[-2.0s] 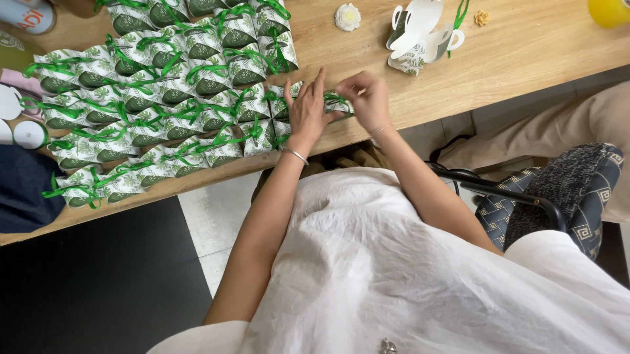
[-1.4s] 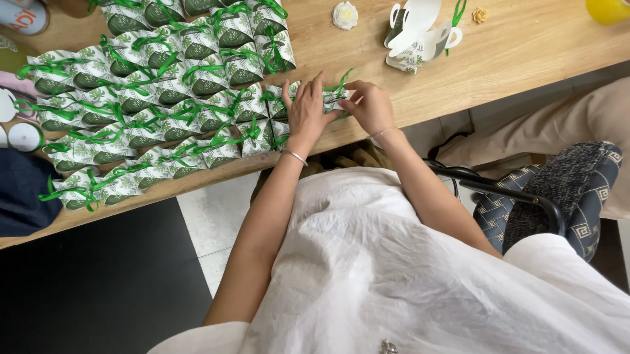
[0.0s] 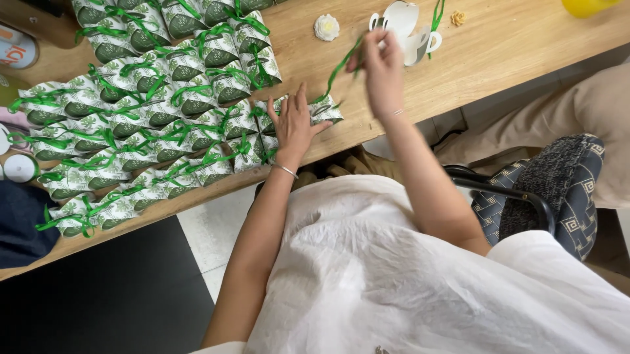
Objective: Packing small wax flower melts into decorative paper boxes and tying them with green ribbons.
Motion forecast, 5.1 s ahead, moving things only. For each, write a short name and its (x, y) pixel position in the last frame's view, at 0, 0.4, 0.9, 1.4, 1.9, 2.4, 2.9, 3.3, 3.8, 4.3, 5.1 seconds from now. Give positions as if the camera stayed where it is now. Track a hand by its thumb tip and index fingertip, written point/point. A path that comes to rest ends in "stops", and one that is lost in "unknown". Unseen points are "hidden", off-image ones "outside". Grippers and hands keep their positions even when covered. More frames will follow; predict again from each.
green and white leaf-print paper box: (324, 112) (334, 97) (336, 76) (337, 75) (324, 97) (311, 106) (305, 113) (321, 104) (322, 109) (324, 106) (330, 96)
green ribbon: (342, 67) (343, 81) (410, 9) outside outside stops
left hand: (331, 125)/(301, 82) (357, 99)/(350, 90) (336, 90)/(321, 63) (326, 105)/(320, 86) (320, 116)/(309, 92) (319, 116)/(302, 100) (320, 126)/(308, 103) (320, 130)/(319, 99) (322, 111)/(321, 102) (332, 109)/(315, 118) (320, 121)/(307, 85)
right hand: (366, 34)/(360, 45) (350, 78)/(350, 77) outside outside (371, 47)/(369, 33) (313, 115)/(324, 93) (313, 116)/(318, 106) (353, 102)/(350, 102) (332, 107)/(337, 111) (334, 98)/(333, 103) (326, 122)/(335, 94)

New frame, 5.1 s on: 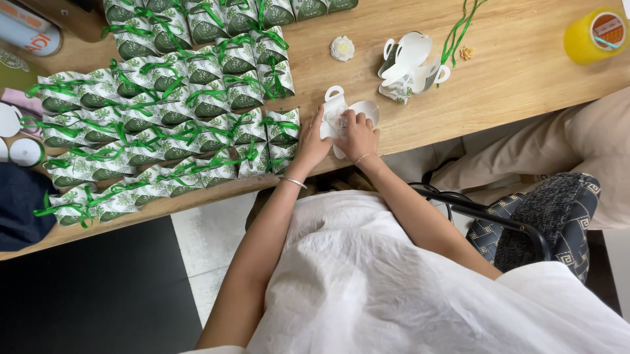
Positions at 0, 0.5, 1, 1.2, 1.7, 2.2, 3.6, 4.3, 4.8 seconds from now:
green and white leaf-print paper box: (345, 120) (337, 133) stops
clear plastic packet with printed leaflet: (344, 122) (351, 103) (337, 91) (339, 101) (330, 110) (334, 112) (320, 85) (328, 85) (285, 93)
purple and cream wax flower melt: hidden hidden hidden hidden hidden hidden (313, 79) (340, 107) (376, 77)
left hand: (329, 139)/(319, 104) (326, 101)/(320, 92) (333, 94)/(325, 83) (323, 101)/(322, 95) (331, 98)/(330, 94) (344, 115)/(338, 94) (298, 82)/(295, 68) (310, 78)/(309, 68) (261, 87)/(256, 76)
right hand: (334, 141)/(346, 116) (363, 107)/(352, 105) (346, 99)/(356, 85) (362, 94)/(354, 95) (342, 103)/(350, 93) (363, 93)/(366, 96) (367, 110)/(361, 96) (357, 105)/(344, 99) (406, 74)/(368, 68)

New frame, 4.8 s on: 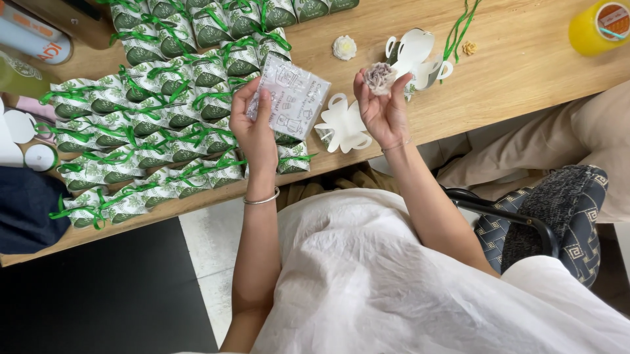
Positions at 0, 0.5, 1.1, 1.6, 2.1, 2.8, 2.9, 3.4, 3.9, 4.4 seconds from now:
clear plastic packet with printed leaflet: (289, 97) (281, 98) (280, 100) (280, 102) (282, 103) (285, 108) (285, 108) (283, 108) (274, 124) (274, 134)
purple and cream wax flower melt: (380, 78) (372, 80) (367, 72) (368, 66) (364, 71) (365, 77) (370, 74) (352, 72) (332, 35) (315, 49)
left hand: (265, 92)/(261, 81) (259, 94)/(255, 84) (260, 95)/(256, 85) (261, 96)/(258, 86) (263, 97)/(260, 88) (267, 101)/(263, 93) (266, 101)/(264, 93) (265, 102)/(263, 94) (255, 114)/(249, 106) (255, 126)/(249, 118)
right hand: (410, 74)/(371, 69) (406, 64)/(359, 79) (381, 65)/(347, 69) (382, 63)/(355, 56) (387, 58)/(351, 58) (385, 75)/(364, 57) (388, 77)/(363, 62) (366, 87)/(362, 52) (333, 38)/(332, 26) (312, 58)/(323, 44)

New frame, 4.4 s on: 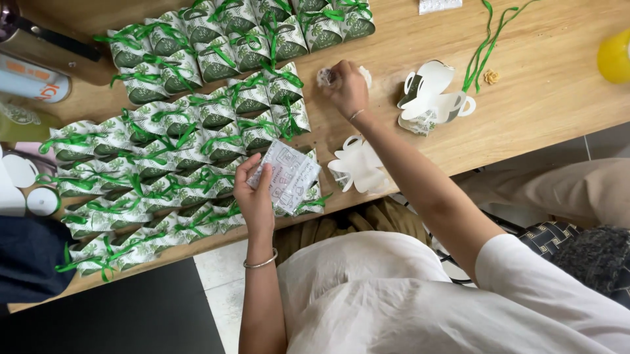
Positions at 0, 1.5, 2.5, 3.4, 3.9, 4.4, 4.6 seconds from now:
green and white leaf-print paper box: (358, 166) (358, 166) (358, 166) (381, 143) (383, 138) (412, 151) (449, 110)
clear plastic packet with printed leaflet: (286, 175) (347, 195) (392, 112) outside hidden hidden hidden
left hand: (266, 166)/(260, 157) (379, 196)/(342, 163) (326, 149)/(320, 140) (358, 154)/(359, 146) (366, 163)/(365, 126) (384, 146)/(384, 120) (422, 123)/(420, 92)
right hand: (323, 85)/(335, 71) (351, 187)/(349, 186) (410, 125)/(407, 110) (478, 14)/outside (384, 157)/(391, 137) (390, 211)/(383, 140) (423, 145)/(436, 112)

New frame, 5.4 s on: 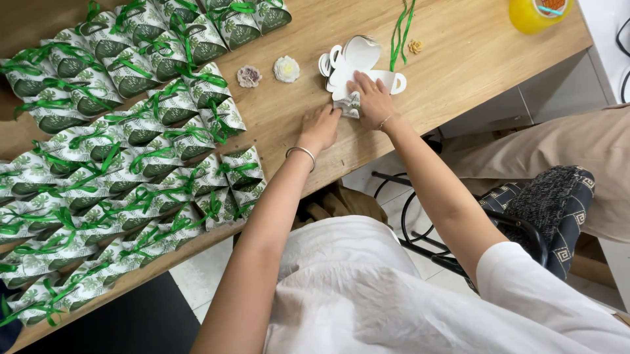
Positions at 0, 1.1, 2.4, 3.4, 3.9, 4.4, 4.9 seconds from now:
green and white leaf-print paper box: (356, 79) (346, 68) stops
green and white leaf-print paper box: hidden (229, 166) (293, 132) (289, 140) (291, 139) (289, 136) (293, 134)
green ribbon: hidden (225, 163) (290, 130) (293, 120) (294, 122) (294, 123) (309, 118)
left hand: (333, 132)/(339, 112) (227, 184)/(212, 159) (296, 152)/(278, 129) (299, 155)/(277, 135) (297, 156)/(278, 133) (296, 153)/(280, 135) (304, 156)/(272, 122)
right hand: (362, 116)/(349, 83) (242, 160)/(238, 156) (324, 111)/(323, 115) (297, 138)/(295, 136) (287, 135)/(292, 133) (290, 141)/(298, 138) (340, 92)/(339, 95)

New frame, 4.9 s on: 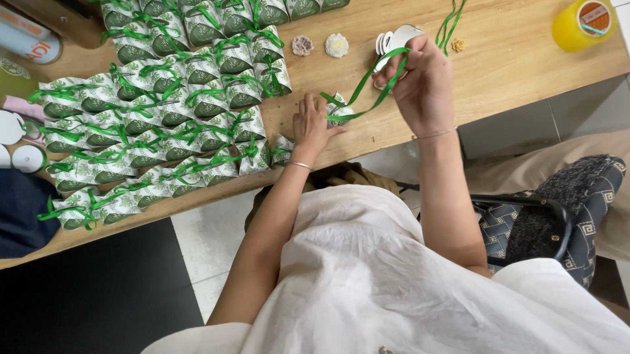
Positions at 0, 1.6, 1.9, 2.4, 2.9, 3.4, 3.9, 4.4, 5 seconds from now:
green and white leaf-print paper box: (337, 111) (330, 94) (330, 94) (323, 102) (318, 111) (316, 113) (319, 115) (322, 117) (316, 112)
green ribbon: (374, 79) hidden (458, 9) (437, 31) stops
left hand: (345, 132)/(321, 95) (305, 99)/(303, 93) (305, 105)/(299, 94) (311, 105)/(312, 94) (313, 116)/(304, 111) (319, 118)/(307, 110) (319, 112)/(313, 113) (320, 105)/(313, 110) (328, 109)/(310, 102)

